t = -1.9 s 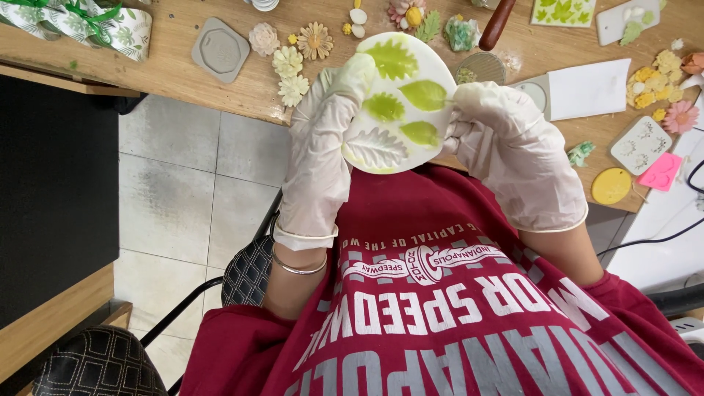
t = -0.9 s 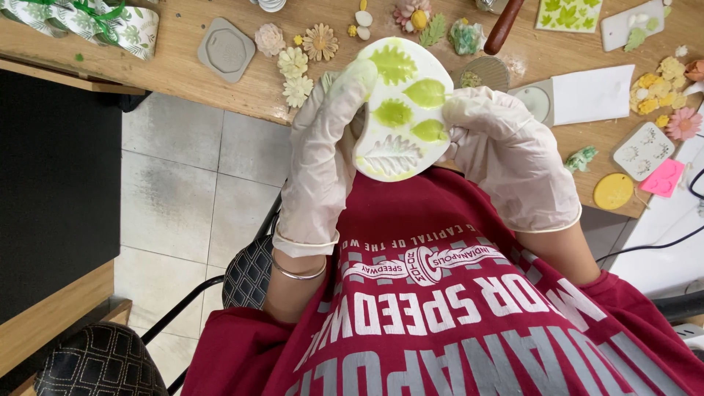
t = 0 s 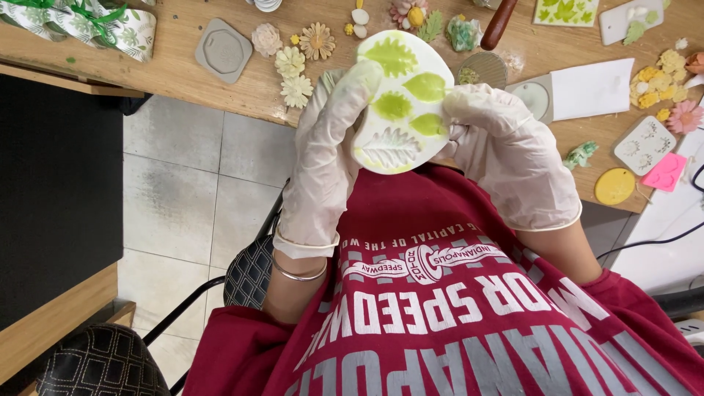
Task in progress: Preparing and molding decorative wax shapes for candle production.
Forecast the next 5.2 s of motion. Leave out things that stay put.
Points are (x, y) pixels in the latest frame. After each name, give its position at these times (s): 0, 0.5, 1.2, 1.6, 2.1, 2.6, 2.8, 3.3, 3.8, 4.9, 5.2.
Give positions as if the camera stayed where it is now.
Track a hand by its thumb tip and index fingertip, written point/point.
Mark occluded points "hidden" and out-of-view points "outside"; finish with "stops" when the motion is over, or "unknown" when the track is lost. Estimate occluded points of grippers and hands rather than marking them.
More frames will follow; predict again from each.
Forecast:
round white silicone leaf mold: (401, 102) (406, 98) outside outside outside outside (398, 33) (317, 75) (322, 79) (414, 10) (414, 10)
left hand: (358, 93)/(364, 76) (335, 78)/(356, 51) outside outside outside outside (351, 33)/(367, 19) (304, 91)/(308, 78) (307, 130)/(299, 93) (392, 62)/(389, 26) (391, 62)/(381, 46)
right hand: (466, 101)/(458, 96) (443, 109)/(434, 98) (549, 19)/(528, 11) outside outside outside (470, 12)/(436, 18) (412, 121)/(403, 119) (397, 140)/(399, 132) (459, 132)/(456, 128) (418, 112)/(416, 92)

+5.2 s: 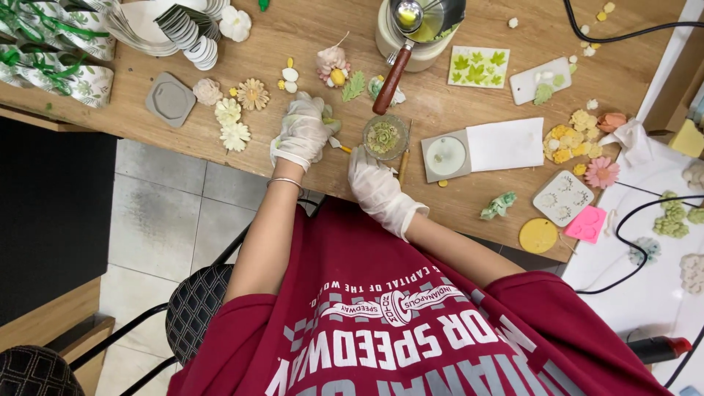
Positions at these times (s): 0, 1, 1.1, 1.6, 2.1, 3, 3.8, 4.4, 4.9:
yellow-handled scraper with white blade: (345, 150) (359, 155) (356, 155) (353, 154) (369, 177) (375, 82) (360, 95) (357, 84) (394, 78)
bunch of green wax leaves: (345, 93) (359, 58) (363, 59) (367, 71) (355, 67) (282, 112) (299, 109) (309, 109) (299, 112)
green and white wax figure: (381, 88) (381, 88) (381, 88) (381, 88) (381, 88) (381, 88) (381, 88) (381, 88) (426, 80)
left hand: (335, 126)/(325, 113) (372, 53)/(350, 44) (376, 61)/(350, 43) (358, 74)/(357, 59) (365, 68)/(354, 61) (262, 73)/(299, 91) (281, 68)/(321, 88) (299, 78)/(323, 85) (294, 81)/(320, 94)
right hand: (358, 171)/(355, 154) (360, 170)/(359, 155) (354, 169)/(355, 153) (352, 168)/(354, 140) (369, 188)/(369, 176) (381, 98)/(394, 69) (349, 103)/(370, 86) (344, 76)/(349, 75) (391, 86)/(427, 69)

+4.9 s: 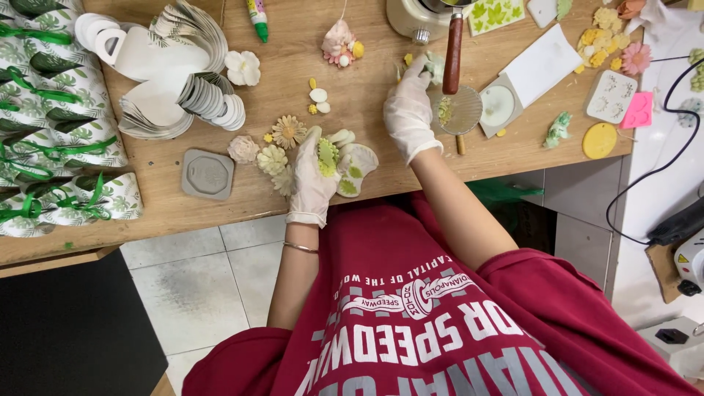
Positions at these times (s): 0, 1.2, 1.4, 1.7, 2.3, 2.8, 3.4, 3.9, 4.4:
yellow-handled scraper with white blade: (398, 79) (618, 99) (701, 91) outside outside outside (528, 22) (597, 40) (690, 60)
bunch of green wax leaves: (327, 155) (383, 136) (484, 85) outside outside outside outside stops
white paper tissue: (541, 66) (541, 66) (541, 66) (541, 66) (541, 66) (541, 66) (481, 29) (533, 45) (596, 87)
green and white wax figure: (433, 68) (413, 74) stops
left hand: (312, 131)/(340, 130) (375, 86)/(415, 100) (504, 18)/(538, 49) outside outside outside (375, 182)/(357, 166) (349, 188)/(306, 171) (373, 191)/(306, 158)
right hand: (399, 88)/(429, 57) (577, 98)/(557, 87) (665, 88)/(649, 71) outside outside outside (493, 54)/outside (568, 61)/(578, 41) (644, 67)/(680, 43)

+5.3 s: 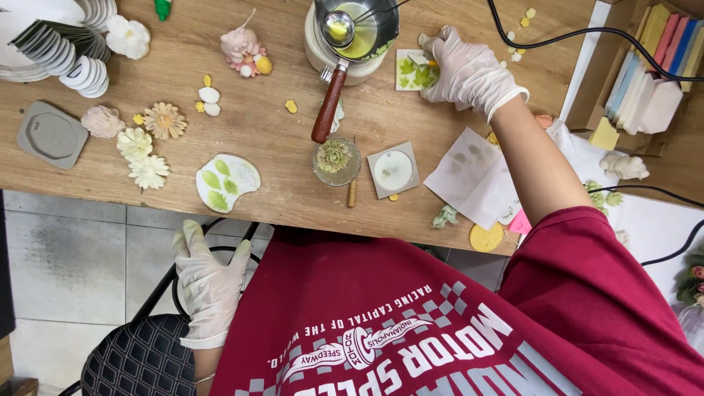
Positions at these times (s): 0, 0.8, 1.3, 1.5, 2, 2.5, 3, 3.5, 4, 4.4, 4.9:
yellow-handled scraper with white blade: (431, 64) (407, 85) (404, 62) (408, 64) (398, 95) (396, 122) (405, 138) (410, 143) (419, 163) (397, 212) (353, 209)
rectangular mold with green leaves: (418, 70) (454, 39) (454, 39) (454, 39) (454, 39) (454, 39) (454, 39) hidden hidden hidden hidden
wooden-handled awl: (352, 191) (352, 191) (352, 191) (352, 191) (352, 191) (352, 191) (340, 189) (325, 185) (293, 210) (261, 182) (290, 169)
left hand: (249, 247)/(185, 223) (257, 245)/(202, 217) (248, 252)/(201, 231) (248, 255)/(205, 232) (245, 257)/(210, 239) (280, 227)/(268, 219) (345, 190)/(329, 195) (328, 186)/(312, 184) (294, 220)/(272, 218) (266, 192)/(246, 201) (285, 226)/(289, 208)
right hand: (424, 97)/(425, 40) (403, 85)/(406, 84) (403, 64)/(403, 62) (404, 65)/(409, 60) (394, 100)/(391, 96) (390, 129)/(392, 127) (375, 150)/(374, 149) (376, 151)/(370, 147) (370, 164)/(367, 161) (364, 185)/(364, 179) (358, 221)/(354, 210)

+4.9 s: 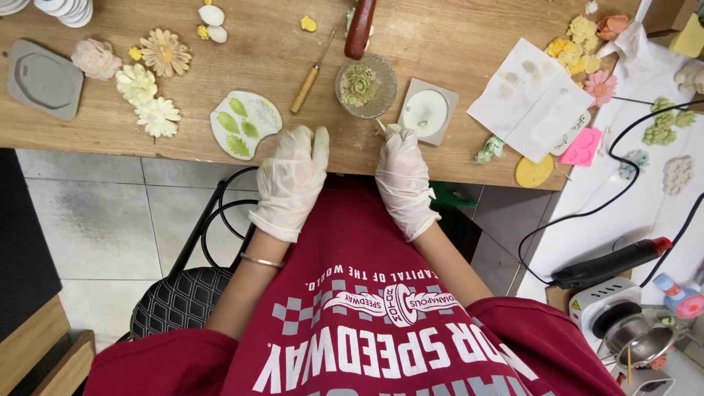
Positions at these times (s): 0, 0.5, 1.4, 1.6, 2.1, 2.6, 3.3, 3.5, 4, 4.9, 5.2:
yellow-handled scraper with white blade: (387, 133) (414, 154) (443, 154) (476, 143) (425, 137) (380, 134) (384, 155) (411, 156) (400, 175) (359, 154) (361, 135)
grey square holder with white wax: (426, 111) (432, 110) (502, 78) stops
small yellow wax disc: (428, 132) (428, 132) (428, 132) (469, 127) (482, 118) stops
left hand: (315, 151)/(319, 130) (408, 136)/(398, 130) (431, 122)/(432, 113) (396, 159)/(397, 148) (357, 161)/(358, 143) (358, 162)/(336, 144) (362, 166)/(338, 143) (369, 165)/(345, 141) (363, 167)/(349, 147) (348, 153)/(354, 142) (347, 139)/(351, 119)
right hand: (393, 147)/(389, 134) (411, 166)/(415, 151) (445, 166)/(452, 149) (473, 155)/(481, 140) (431, 151)/(435, 132) (396, 138)/(380, 130) (396, 164)/(390, 157) (409, 169)/(411, 156) (398, 189)/(401, 183) (360, 167)/(362, 161) (367, 154)/(369, 144)

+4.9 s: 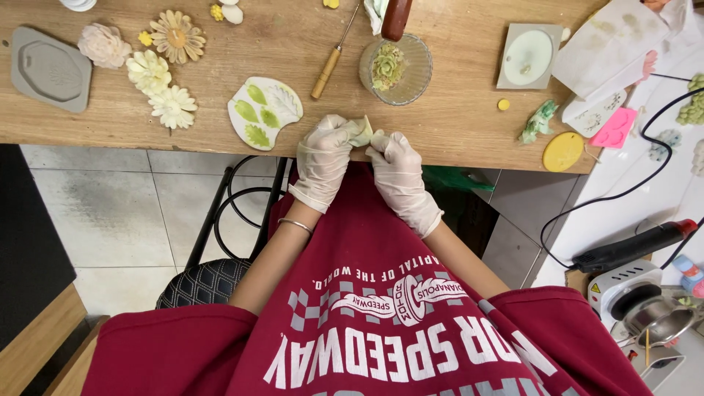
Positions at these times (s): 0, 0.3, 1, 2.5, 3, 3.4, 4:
yellow-handled scraper with white blade: (370, 135) (373, 117) outside outside (399, 63) (499, 3) outside
wooden-handled awl: (329, 67) (329, 67) (329, 67) (329, 67) (329, 67) (313, 51) (274, 14)
ribbed glass with wax succulent: (396, 68) (396, 68) (396, 68) (396, 68) (391, 49) outside outside
left hand: (358, 134)/(364, 123) (357, 122)/(362, 99) outside outside (273, 139)/(273, 123) (307, 92)/(295, 79) (272, 39)/(254, 31)
right hand: (370, 149)/(373, 143) (378, 137)/(382, 126) outside outside (370, 80)/(422, 0) (454, 30)/outside (419, 19)/outside

